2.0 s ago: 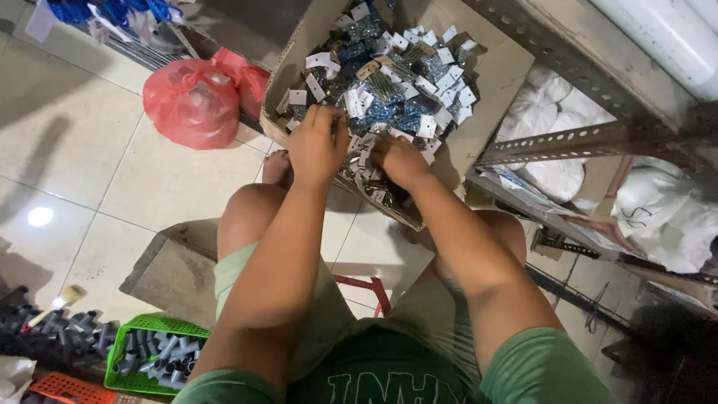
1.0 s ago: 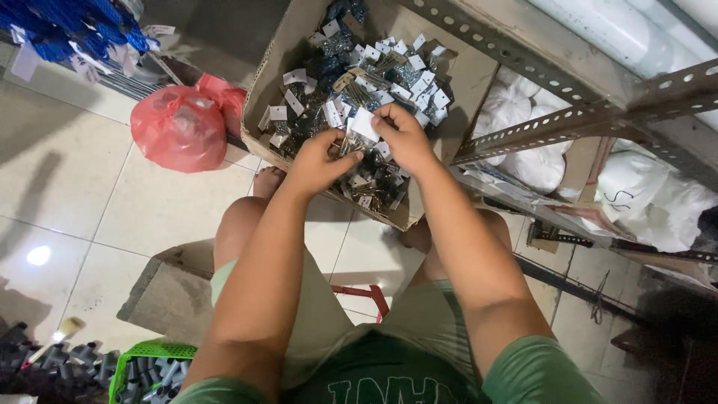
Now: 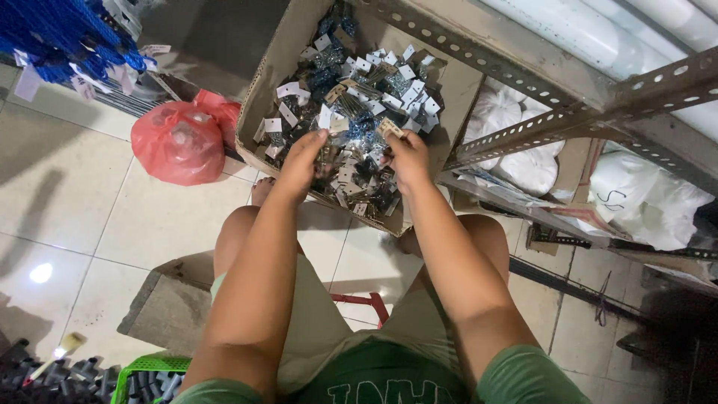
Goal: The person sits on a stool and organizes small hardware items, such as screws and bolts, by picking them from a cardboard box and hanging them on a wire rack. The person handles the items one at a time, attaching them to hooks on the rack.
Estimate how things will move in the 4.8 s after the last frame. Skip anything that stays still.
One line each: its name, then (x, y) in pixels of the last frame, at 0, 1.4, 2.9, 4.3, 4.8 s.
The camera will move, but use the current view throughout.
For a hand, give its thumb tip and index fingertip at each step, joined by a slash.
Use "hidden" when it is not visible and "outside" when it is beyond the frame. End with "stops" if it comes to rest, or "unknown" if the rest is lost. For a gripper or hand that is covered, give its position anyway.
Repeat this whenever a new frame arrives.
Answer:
screw packet with white header card: (328, 126) (351, 143) (345, 157) (352, 139) (334, 125)
screw packet with tan header card: (389, 135) (365, 156) (390, 166) (356, 147) (338, 138)
left hand: (324, 130)/(329, 144) (351, 150)/(341, 148) (341, 144)/(363, 141) (353, 142)/(348, 137) (334, 124)/(331, 122)
right hand: (385, 132)/(388, 133) (362, 152)/(365, 141) (401, 145)/(381, 154) (358, 138)/(366, 127) (362, 202)/(355, 191)

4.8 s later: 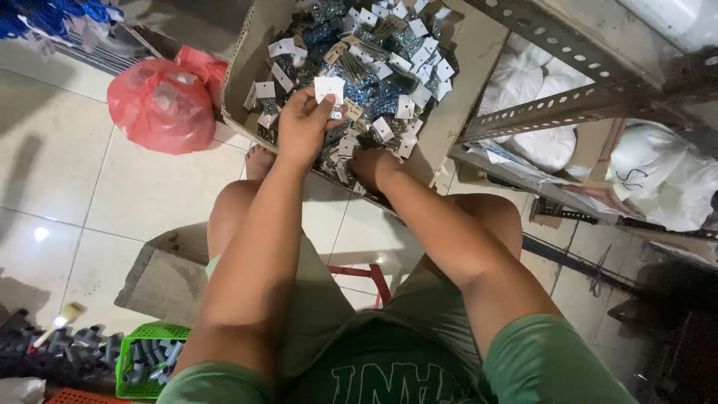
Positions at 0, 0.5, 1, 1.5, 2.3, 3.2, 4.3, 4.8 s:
screw packet with white header card: (329, 95) (328, 98) (327, 100) (347, 130) (342, 126) (343, 125) (259, 94) (272, 88)
clear bolt packet with white label: hidden hidden (392, 128) (375, 139) (377, 113) (374, 116) hidden hidden
left hand: (329, 95)/(325, 92) (325, 99)/(323, 95) (325, 98)/(324, 97) (350, 128)/(351, 123) (365, 139)/(350, 124) (363, 136)/(350, 122) (267, 82)/(258, 90) (283, 74)/(277, 82)
right hand: (362, 177)/(354, 165) (359, 168)/(358, 158) (395, 125)/(393, 120) (373, 125)/(392, 126) (381, 122)/(382, 119) (374, 129)/(379, 123) (365, 328)/(331, 345) (382, 378)/(356, 391)

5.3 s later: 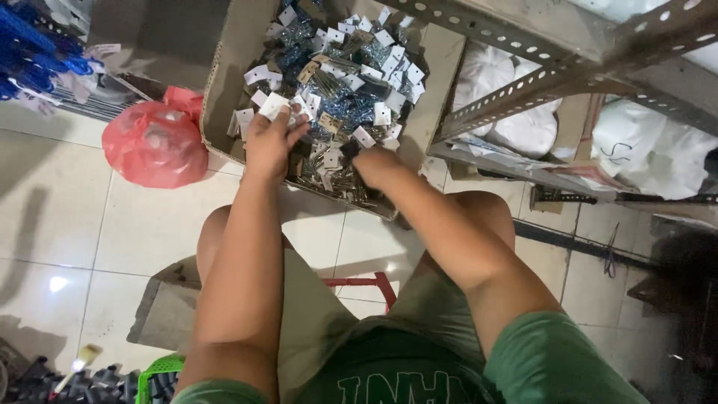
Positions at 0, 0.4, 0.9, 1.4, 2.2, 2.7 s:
screw packet with white header card: (276, 110) (284, 109) (294, 121) (305, 132) (277, 112) (278, 111)
long screw packet with white label: hidden hidden (344, 147) (338, 145) (282, 116) (283, 115)
left hand: (282, 110)/(280, 107) (290, 111)/(287, 110) (306, 126)/(295, 122) (327, 138)/(313, 128) (296, 108)/(281, 109) (295, 107)/(282, 109)
right hand: (371, 175)/(368, 172) (341, 182)/(345, 177) (357, 163)/(350, 157) (347, 167)/(343, 153) (351, 170)/(352, 165) (353, 166)/(358, 157)

